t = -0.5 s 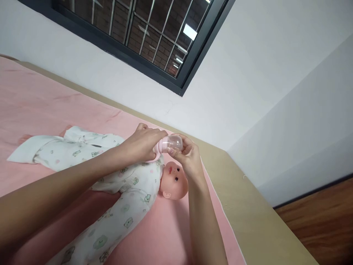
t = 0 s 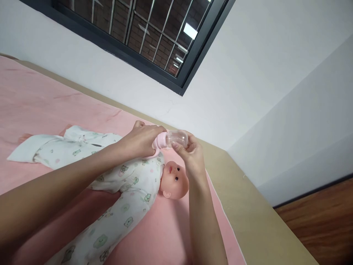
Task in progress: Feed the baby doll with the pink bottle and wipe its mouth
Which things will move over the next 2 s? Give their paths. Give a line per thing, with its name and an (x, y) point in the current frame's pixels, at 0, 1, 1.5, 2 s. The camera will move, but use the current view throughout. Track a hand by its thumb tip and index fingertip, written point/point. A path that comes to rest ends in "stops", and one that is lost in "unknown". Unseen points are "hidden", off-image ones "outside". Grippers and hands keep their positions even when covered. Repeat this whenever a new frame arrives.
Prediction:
pink baby bottle: (156, 143) (136, 112) (131, 125) (129, 126)
clear bottle cap: (178, 138) (193, 166) stops
left hand: (150, 146)/(161, 142) (147, 118)/(137, 106) (136, 128)/(132, 120) (139, 125)/(131, 119)
right hand: (172, 141)/(178, 132) (198, 157)/(205, 157) (200, 157)/(202, 159) (203, 157)/(204, 157)

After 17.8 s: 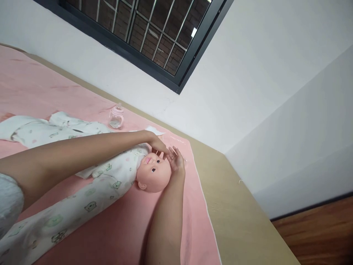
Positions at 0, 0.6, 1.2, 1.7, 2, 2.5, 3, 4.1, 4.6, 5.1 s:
white wipe: (154, 131) (154, 131) (154, 131) (154, 129) (153, 128) (143, 126) (140, 122) (142, 132) (139, 161) (137, 164)
left hand: (169, 154)/(165, 160) (132, 138)/(143, 138) (127, 130)/(135, 129) (125, 128)/(133, 126) (134, 124)/(147, 114) (138, 126)/(150, 109) (130, 115)/(139, 109) (144, 127)/(135, 127) (143, 159)/(141, 157) (141, 157)/(137, 152)
right hand: (176, 147)/(173, 147) (173, 145)/(173, 141) (163, 146)/(160, 139) (162, 138)/(157, 130) (160, 128)/(159, 125) (137, 127)/(141, 110) (148, 120)/(153, 120) (167, 123)/(171, 120) (168, 146)/(168, 145) (169, 148)/(170, 146)

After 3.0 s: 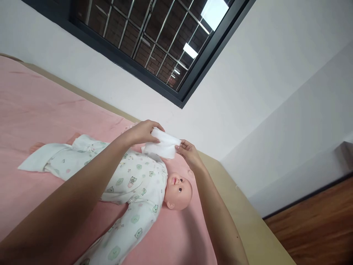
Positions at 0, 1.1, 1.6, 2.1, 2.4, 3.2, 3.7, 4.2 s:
white wipe: (163, 144) (177, 159) (168, 183) (166, 185) (165, 184) (170, 176) (172, 176) (171, 181)
left hand: (158, 141)/(163, 133) (183, 158)/(173, 156) (174, 182)/(170, 179) (170, 180)/(167, 175) (169, 176)/(167, 173) (171, 170)/(170, 172) (174, 172)/(172, 170) (174, 176)/(172, 176)
right hand: (175, 146)/(176, 143) (187, 145)/(188, 141) (180, 161)/(179, 160) stops

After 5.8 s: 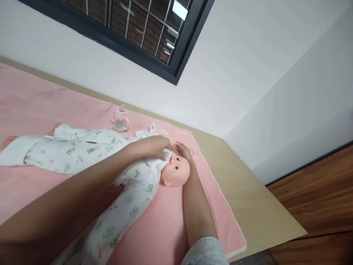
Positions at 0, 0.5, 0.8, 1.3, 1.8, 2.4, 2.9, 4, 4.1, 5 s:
white wipe: (164, 158) (165, 154) (165, 154) (166, 161) (165, 156) (166, 136) (170, 135) (159, 128) stops
left hand: (163, 158)/(160, 157) (164, 152)/(162, 153) (165, 150)/(163, 151) (169, 159)/(165, 159) (165, 152)/(163, 152) (166, 134)/(170, 131) (151, 128)/(154, 121) (133, 135)/(136, 130) (133, 135)/(136, 131) unknown
right hand: (177, 143)/(178, 142) (178, 143)/(178, 142) (177, 144)/(178, 142) (177, 143)/(178, 142) (177, 144)/(177, 142) (168, 135)/(170, 126) (176, 130)/(178, 123) (165, 127)/(165, 124) (166, 127)/(166, 124) (198, 143)/(200, 141)

